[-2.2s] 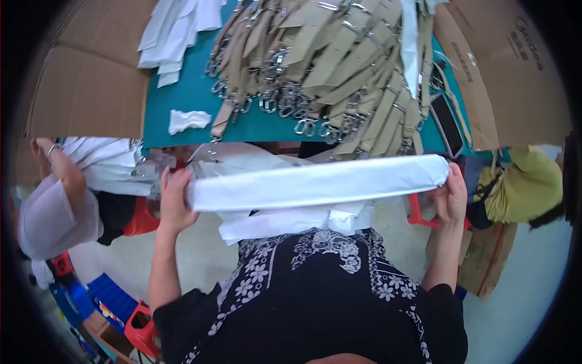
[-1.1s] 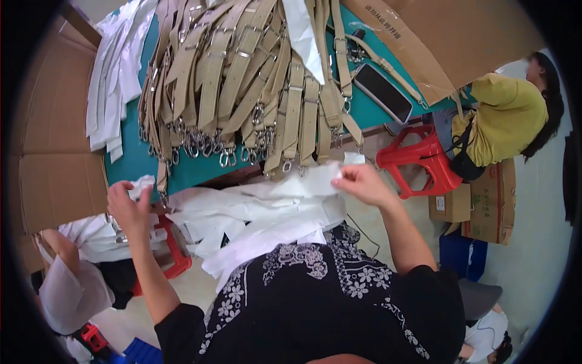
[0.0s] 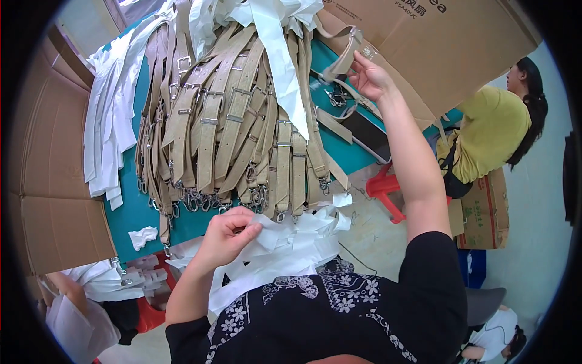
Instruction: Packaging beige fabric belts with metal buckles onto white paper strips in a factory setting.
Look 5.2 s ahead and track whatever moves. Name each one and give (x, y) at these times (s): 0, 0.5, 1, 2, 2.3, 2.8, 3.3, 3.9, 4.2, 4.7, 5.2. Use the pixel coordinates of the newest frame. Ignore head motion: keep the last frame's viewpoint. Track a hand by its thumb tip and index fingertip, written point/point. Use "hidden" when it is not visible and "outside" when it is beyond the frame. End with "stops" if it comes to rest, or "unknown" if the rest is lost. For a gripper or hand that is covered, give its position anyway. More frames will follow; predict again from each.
white paper sleeve: (271, 233) (264, 235) (259, 238) (252, 233) (244, 233) (245, 226) (254, 211) (243, 219) (228, 228) (221, 238) (212, 254)
beige strap with metal buckle: (346, 53) (304, 149) (298, 144) (284, 136) (276, 142) (274, 131) (312, 117) (294, 133) (265, 135) (258, 149) (247, 170)
left hand: (260, 228)/(260, 228) (263, 234)/(260, 226) (258, 238)/(254, 231) (242, 226)/(242, 210) (238, 217)/(241, 206) (240, 214)/(239, 203) (254, 218)/(246, 192) (235, 216)/(242, 216) (222, 221)/(233, 219) (211, 231)/(222, 231) (211, 242)/(217, 235)
right hand: (357, 52)/(347, 55) (303, 166)/(293, 150) (293, 172)/(283, 156) (268, 184)/(264, 179) (260, 198)/(255, 189) (257, 191)/(253, 182) (283, 169)/(274, 160) (267, 169)/(258, 172) (232, 201)/(226, 200) (244, 186)/(234, 188) (234, 214)/(225, 214)

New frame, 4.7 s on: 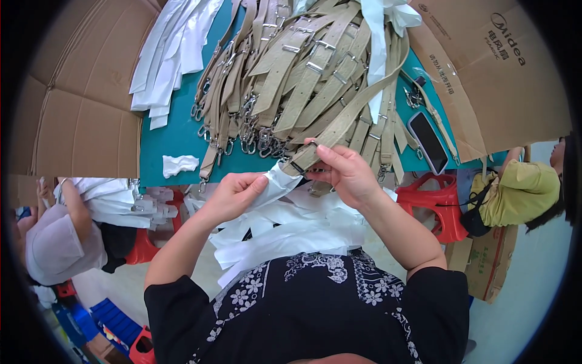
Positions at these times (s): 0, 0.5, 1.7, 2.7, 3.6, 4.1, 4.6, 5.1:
white paper sleeve: (271, 189) (258, 203) (253, 201) (239, 203) (272, 200) (238, 203) (225, 205) (215, 209)
beige strap with metal buckle: (350, 114) (340, 129) (336, 149) (347, 152) (346, 155) (319, 157) (304, 163) (274, 171)
left hand: (266, 179)/(273, 183) (262, 190)/(269, 186) (264, 192)/(262, 179) (203, 235)/(193, 214) (276, 183)/(275, 185) (242, 178)/(243, 181) (223, 179)/(225, 180) (210, 180)/(214, 183)
right hand: (322, 145)/(306, 143) (303, 168)/(289, 166) (308, 166)/(293, 163) (320, 168)/(314, 163) (289, 191)/(285, 183) (273, 181)/(275, 179) (238, 189)/(236, 183) (256, 163)/(247, 156)

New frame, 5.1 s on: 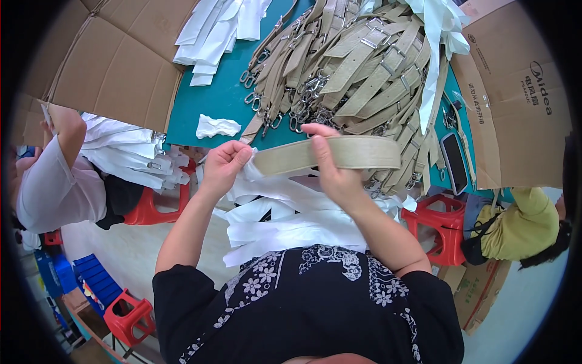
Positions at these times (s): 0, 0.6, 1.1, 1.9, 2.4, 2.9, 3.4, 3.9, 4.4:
white paper sleeve: (247, 180) (256, 182) (245, 180) (246, 183) (243, 187) (255, 174) (254, 178) (256, 182) (264, 184)
beige strap with metal buckle: (332, 152) (336, 149) (314, 150) (275, 160) (268, 172) (271, 166) (262, 175) (271, 182) (272, 188)
left hand: (250, 148)/(252, 153) (257, 157)/(260, 157) (243, 150)/(244, 154) (246, 155)/(245, 158) (246, 162)/(244, 165) (267, 178)/(247, 138) (268, 178)/(239, 149) (258, 189)/(246, 185) (266, 193)/(260, 193)
right hand: (317, 140)/(305, 131) (298, 150)/(291, 136) (256, 166)/(261, 143) (278, 153)/(281, 148) (252, 172)/(264, 165) (273, 163)/(282, 161) (260, 175)/(275, 170) (277, 182)/(289, 181) (278, 191)/(285, 191)

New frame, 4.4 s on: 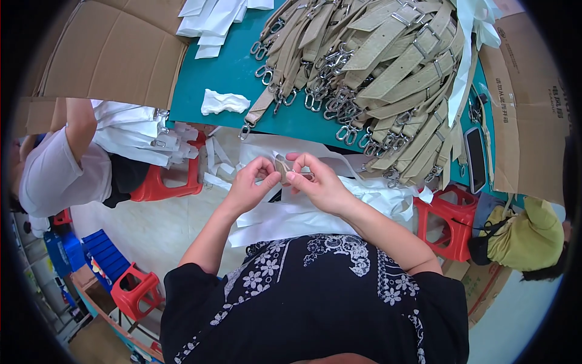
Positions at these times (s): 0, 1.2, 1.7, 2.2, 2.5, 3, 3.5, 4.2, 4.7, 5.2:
white paper sleeve: (275, 164) (266, 168) (254, 170) (191, 168) (185, 158) (215, 161) (377, 175) hidden hidden hidden
beige strap with metal buckle: (284, 169) (280, 165) (261, 161) (170, 122) (175, 122) (207, 139) hidden hidden hidden hidden
white paper sleeve: hidden hidden hidden hidden hidden hidden hidden (388, 201) (343, 187) (341, 162)
left hand: (277, 175)/(270, 173) (265, 164)/(259, 168) (247, 160)/(242, 168) (169, 144)/(180, 147) (167, 133)/(180, 138) (197, 135)/(203, 147) (235, 183)/(226, 145) (381, 198)/(381, 191) (279, 146)/(276, 140) (258, 113)/(250, 95)
right hand: (289, 173)/(297, 174) (289, 169)/(294, 168) (259, 156)/(274, 154) (168, 134)/(181, 126) (169, 127)/(182, 119) (207, 138)/(220, 134) (504, 150)/(477, 107) (415, 218)/(418, 210) (399, 213)/(401, 207) (369, 166)/(367, 162)

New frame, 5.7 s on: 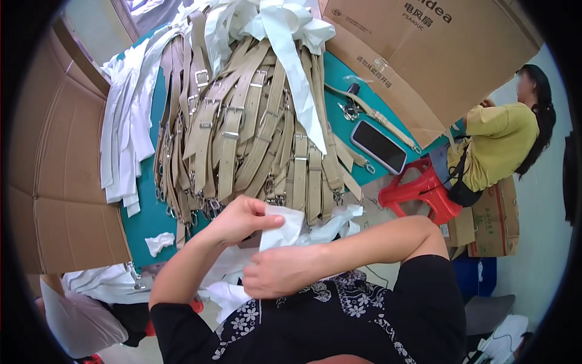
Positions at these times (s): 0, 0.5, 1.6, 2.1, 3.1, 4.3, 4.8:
white paper sleeve: (280, 232) (270, 243) (258, 257) (256, 263) (252, 247) (224, 243) (226, 246)
beige strap with metal buckle: hidden (313, 146) (283, 152) (282, 148) (281, 146) (256, 165) (256, 166)
loose white paper strip: (298, 86) (315, 71) (329, 63) stops
left hand: (280, 223)/(281, 225) (272, 226)/(271, 224) (263, 242)/(253, 243) (263, 249)/(248, 253) (249, 232)/(248, 219) (216, 234)/(223, 228) (219, 237)/(224, 228)
right hand: (264, 282)/(265, 277) (318, 66)/(326, 69) (278, 172)/(277, 172) (275, 172)/(271, 175) (261, 193)/(265, 192) (237, 196)/(234, 201) (236, 214)/(231, 213)

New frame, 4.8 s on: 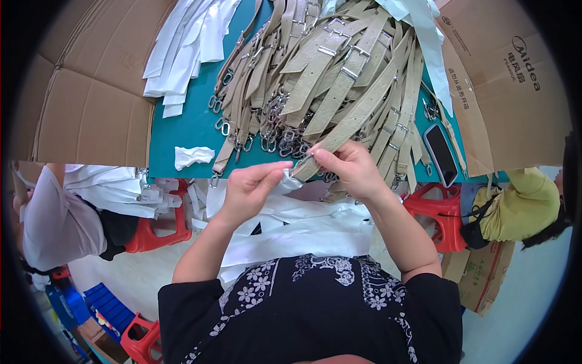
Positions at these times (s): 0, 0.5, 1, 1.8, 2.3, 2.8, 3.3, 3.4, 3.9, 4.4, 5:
white paper sleeve: (282, 185) (281, 182) (276, 174) (250, 167) (247, 175) (235, 173) (239, 181) (240, 195) (245, 112) (249, 186) (199, 148)
beige strap with metal buckle: (355, 116) (353, 115) (350, 117) (340, 95) (341, 85) (340, 99) (351, 94) (341, 102) (379, 29) (368, 87) (370, 5)
left hand: (280, 172)/(286, 165) (279, 170)/(284, 165) (275, 156)/(280, 155) (241, 143)/(249, 143) (237, 154)/(247, 154) (226, 152)/(235, 152) (227, 156)/(232, 158) (234, 159)/(235, 162) (208, 199)/(206, 177) (208, 193)/(191, 154) (206, 153)/(205, 144)
right hand: (318, 155)/(308, 152) (296, 164)/(290, 161) (292, 152)/(287, 158) (274, 132)/(265, 129) (287, 104)/(277, 103) (257, 138)/(252, 129) (251, 150)/(247, 142) (244, 169)/(243, 151) (319, 46)/(312, 31) (296, 140)/(289, 127) unknown

